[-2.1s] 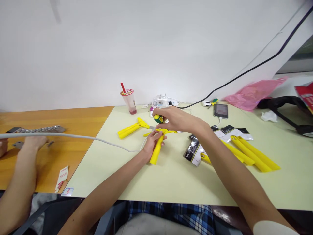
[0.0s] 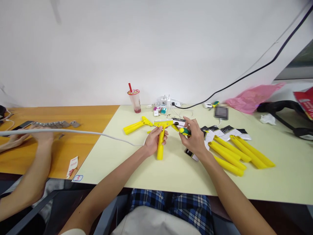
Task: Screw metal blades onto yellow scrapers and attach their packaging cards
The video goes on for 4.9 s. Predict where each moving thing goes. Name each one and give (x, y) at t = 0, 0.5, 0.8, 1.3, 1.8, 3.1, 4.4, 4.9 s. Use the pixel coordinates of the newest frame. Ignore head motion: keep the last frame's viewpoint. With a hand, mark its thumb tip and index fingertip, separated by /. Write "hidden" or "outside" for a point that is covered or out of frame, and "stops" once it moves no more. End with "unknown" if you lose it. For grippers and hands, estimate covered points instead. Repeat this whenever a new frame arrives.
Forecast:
green and yellow screwdriver: (184, 131) (186, 139) (188, 133) (209, 125) (206, 122) (193, 124) (193, 125) (195, 125)
yellow scraper with blade: (161, 138) (167, 135) (178, 122) (208, 113) (195, 121) (182, 124) (174, 128) (171, 131)
black and white packaging card: (180, 122) (180, 122) (181, 122) (182, 121) (179, 119) (171, 137) (172, 139) (169, 138)
left hand: (164, 126)/(166, 128) (166, 123)/(166, 123) (177, 110)/(178, 108) (187, 124)/(181, 116) (178, 124)/(178, 115) (167, 143)/(164, 132) (168, 135)/(169, 137) (164, 131)/(165, 130)
right hand: (182, 131)/(183, 117) (173, 135)/(175, 126) (177, 129)/(180, 119) (200, 116)/(206, 110) (196, 116)/(195, 112) (179, 121)/(185, 126) (183, 117)/(186, 118) (184, 117)/(189, 124)

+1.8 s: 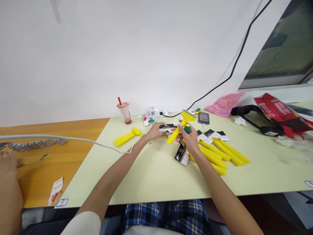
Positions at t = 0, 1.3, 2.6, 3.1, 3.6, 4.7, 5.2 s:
green and yellow screwdriver: (188, 129) (177, 132) (177, 133) (180, 132) (180, 132) (176, 135) (166, 144)
yellow scraper with blade: (179, 129) (168, 133) (162, 137) (159, 139) (158, 138) (142, 152) (139, 160)
black and white packaging card: (167, 128) (160, 145) (161, 148) (158, 146) (156, 144) (147, 136) (148, 140)
left hand: (166, 133)/(166, 124) (156, 152)/(153, 141) (156, 144)/(158, 146) (153, 141)/(154, 139) (156, 144)/(156, 155) (146, 136)/(146, 148) (148, 146)/(138, 157)
right hand: (178, 125)/(178, 121) (165, 130)/(171, 134) (168, 127)/(172, 127) (169, 126)/(175, 132) (170, 126)/(177, 133) (166, 129)/(166, 132) (154, 149)/(155, 143)

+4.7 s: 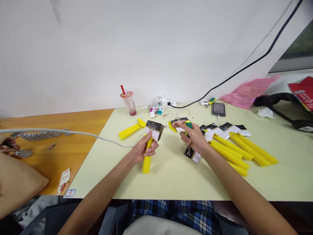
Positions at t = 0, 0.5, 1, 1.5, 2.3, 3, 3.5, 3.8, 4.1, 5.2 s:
green and yellow screwdriver: (188, 129) (176, 139) (185, 132) (197, 126) (194, 134) (162, 170) (177, 147) (179, 143) (180, 137) (173, 137)
yellow scraper with blade: (149, 148) (145, 156) (162, 148) (181, 151) (208, 159) (217, 159) stops
black and white packaging card: (154, 130) (155, 134) (166, 131) (177, 128) (191, 146) (203, 139) stops
yellow scraper: (132, 131) (132, 131) (132, 131) (132, 131) (132, 131) (132, 131) (133, 131) (134, 130) (133, 133) (154, 137)
left hand: (153, 130)/(153, 143) (155, 141)/(144, 152) (159, 135)/(167, 151) (157, 134)/(167, 147) (132, 121)/(139, 128) (144, 129)/(146, 126) (142, 130)/(144, 123) (141, 131)/(142, 124) (138, 131)/(143, 126) (151, 131)/(148, 125)
right hand: (177, 122)/(175, 125) (162, 144)/(163, 137) (170, 130)/(181, 134) (181, 124)/(189, 128) (187, 138)/(187, 133) (150, 170)/(157, 171) (167, 148)/(171, 149) (168, 148)/(170, 137) (172, 135)/(170, 129) (165, 140)/(167, 135)

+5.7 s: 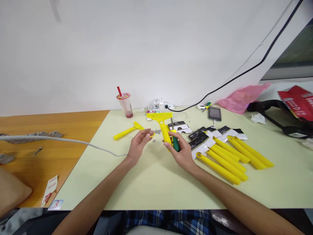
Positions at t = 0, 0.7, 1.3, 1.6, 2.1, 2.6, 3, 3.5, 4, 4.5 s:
green and yellow screwdriver: (175, 140) (178, 138) (177, 138) (176, 139) (177, 139) (176, 139) (173, 140) (169, 144) stops
yellow scraper: (164, 129) (169, 128) (167, 130) (166, 131) (166, 131) (166, 131) (162, 134) (156, 140) stops
small yellow clamp plate: hidden (151, 136) (151, 137) (151, 137) (145, 130) (146, 135) (140, 125) (142, 128) (145, 130) (146, 130)
left hand: (150, 134)/(150, 130) (150, 140)/(151, 140) (150, 140)/(149, 141) (150, 139)/(148, 140) (143, 130)/(145, 131) (145, 132)/(147, 130) (138, 126)/(136, 129) (143, 129)/(141, 129) (143, 129)/(143, 133) (147, 132)/(145, 128)
right hand: (165, 143)/(167, 134) (169, 138)/(171, 131) (168, 138)/(170, 133) (167, 139)/(169, 134) (167, 139)/(169, 133) (167, 139)/(169, 134) (164, 142)/(166, 136) (161, 149)/(160, 142) stops

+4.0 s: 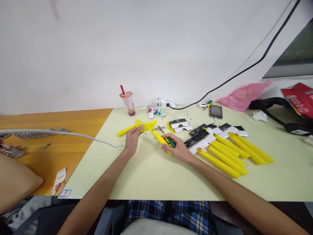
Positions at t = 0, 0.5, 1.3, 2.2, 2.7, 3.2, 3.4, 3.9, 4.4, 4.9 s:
green and yellow screwdriver: (170, 140) (170, 141) (176, 130) (182, 133) (183, 133) (184, 135) stops
yellow scraper: (157, 135) (157, 137) (177, 142) (182, 140) stops
small yellow clamp plate: (147, 126) (148, 126) (170, 130) (175, 126) stops
thin metal blade: (155, 128) (155, 128) (155, 128) (158, 127) (168, 109) (172, 117) (171, 116) (171, 116) (175, 123) (176, 123)
left hand: (145, 125)/(145, 129) (149, 128)/(146, 124) (151, 129)/(152, 128) (157, 130)/(154, 126) (173, 111)/(166, 112) (177, 119)/(170, 119) (176, 118)/(169, 119) (175, 119)/(169, 120) (179, 124)/(174, 125) (177, 123)/(176, 126)
right hand: (162, 145)/(161, 138) (161, 146)/(161, 139) (173, 131)/(173, 132) (177, 126)/(176, 128) (178, 125)/(176, 128) (179, 125)/(177, 127) (179, 125)/(177, 128) stops

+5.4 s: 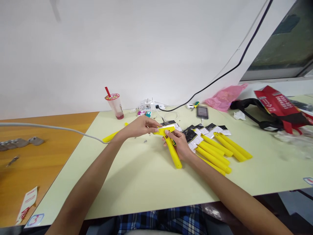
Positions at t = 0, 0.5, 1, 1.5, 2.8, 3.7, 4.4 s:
green and yellow screwdriver: (173, 140) (172, 141) (171, 141) (172, 142) (169, 144) (165, 150) hidden
yellow scraper: (170, 145) (170, 145) (170, 146) (170, 146) (169, 149) (166, 155) (166, 153)
small yellow clamp plate: (164, 131) (163, 131) (163, 131) (163, 131) (160, 134) (157, 140) (157, 137)
thin metal blade: (165, 127) (165, 127) (164, 127) (165, 127) (160, 132) (156, 137) (157, 134)
left hand: (160, 130)/(164, 128) (161, 129)/(161, 130) (161, 129)/(159, 132) (159, 128)/(158, 131) (146, 140)/(143, 142) (150, 141)/(147, 140) (146, 141)/(145, 142)
right hand: (165, 131)/(164, 132) (164, 133)/(165, 133) (164, 133)/(164, 135) (163, 134)/(163, 134) (159, 137)/(163, 136) (155, 142)/(156, 141) (156, 139)/(159, 138)

